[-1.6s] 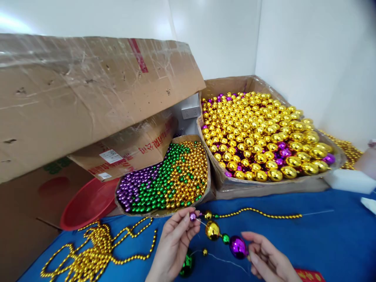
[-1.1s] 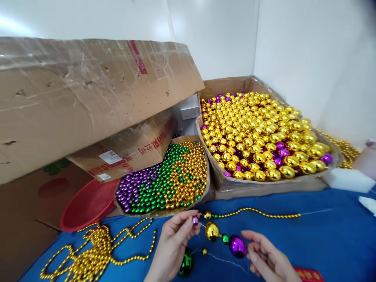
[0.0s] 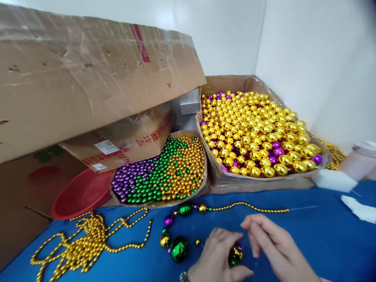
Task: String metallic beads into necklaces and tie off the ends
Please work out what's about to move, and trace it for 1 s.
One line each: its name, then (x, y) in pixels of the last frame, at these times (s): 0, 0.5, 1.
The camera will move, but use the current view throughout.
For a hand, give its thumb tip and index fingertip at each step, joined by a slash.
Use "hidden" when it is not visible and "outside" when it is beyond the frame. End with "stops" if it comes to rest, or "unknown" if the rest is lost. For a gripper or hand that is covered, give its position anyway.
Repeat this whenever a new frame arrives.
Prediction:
gold, green and purple bead necklace: (234, 252) (204, 233) (200, 239)
long beading needle: hidden (327, 179) (286, 188)
left hand: outside/(246, 240) (196, 244)/(202, 243) (203, 244)/(208, 226)
right hand: (252, 225)/(245, 234) (321, 198)/(310, 196) (288, 206)/(276, 206)

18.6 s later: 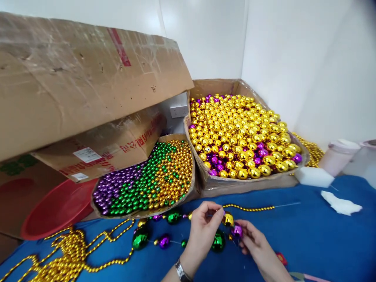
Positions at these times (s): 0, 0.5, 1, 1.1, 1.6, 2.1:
gold, green and purple bead necklace: (226, 230) (226, 233) (227, 252) (229, 249) (216, 245) (178, 255)
left hand: (223, 210)/(222, 212) (231, 209)/(232, 213) (231, 201)/(231, 203) (227, 207)/(228, 205) (215, 259)/(224, 233) (165, 278)/(177, 247)
right hand: (238, 233)/(232, 226) (239, 225)/(229, 216) (231, 234)/(231, 243) (235, 233)/(233, 240) (280, 221)/(274, 216) (279, 210)/(275, 207)

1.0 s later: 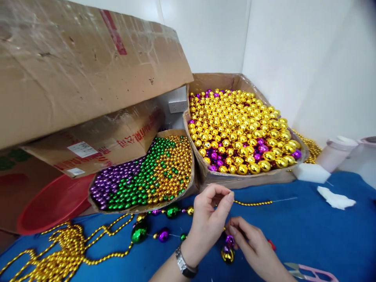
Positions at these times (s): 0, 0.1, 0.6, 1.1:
gold, green and purple bead necklace: (227, 245) (228, 242) (215, 238) (177, 248)
left hand: (232, 195)/(231, 198) (227, 201)/(228, 200) (213, 251)/(223, 226) (164, 270)/(176, 240)
right hand: (230, 228)/(230, 236) (234, 227)/(232, 233) (279, 215)/(272, 211) (278, 205)/(274, 202)

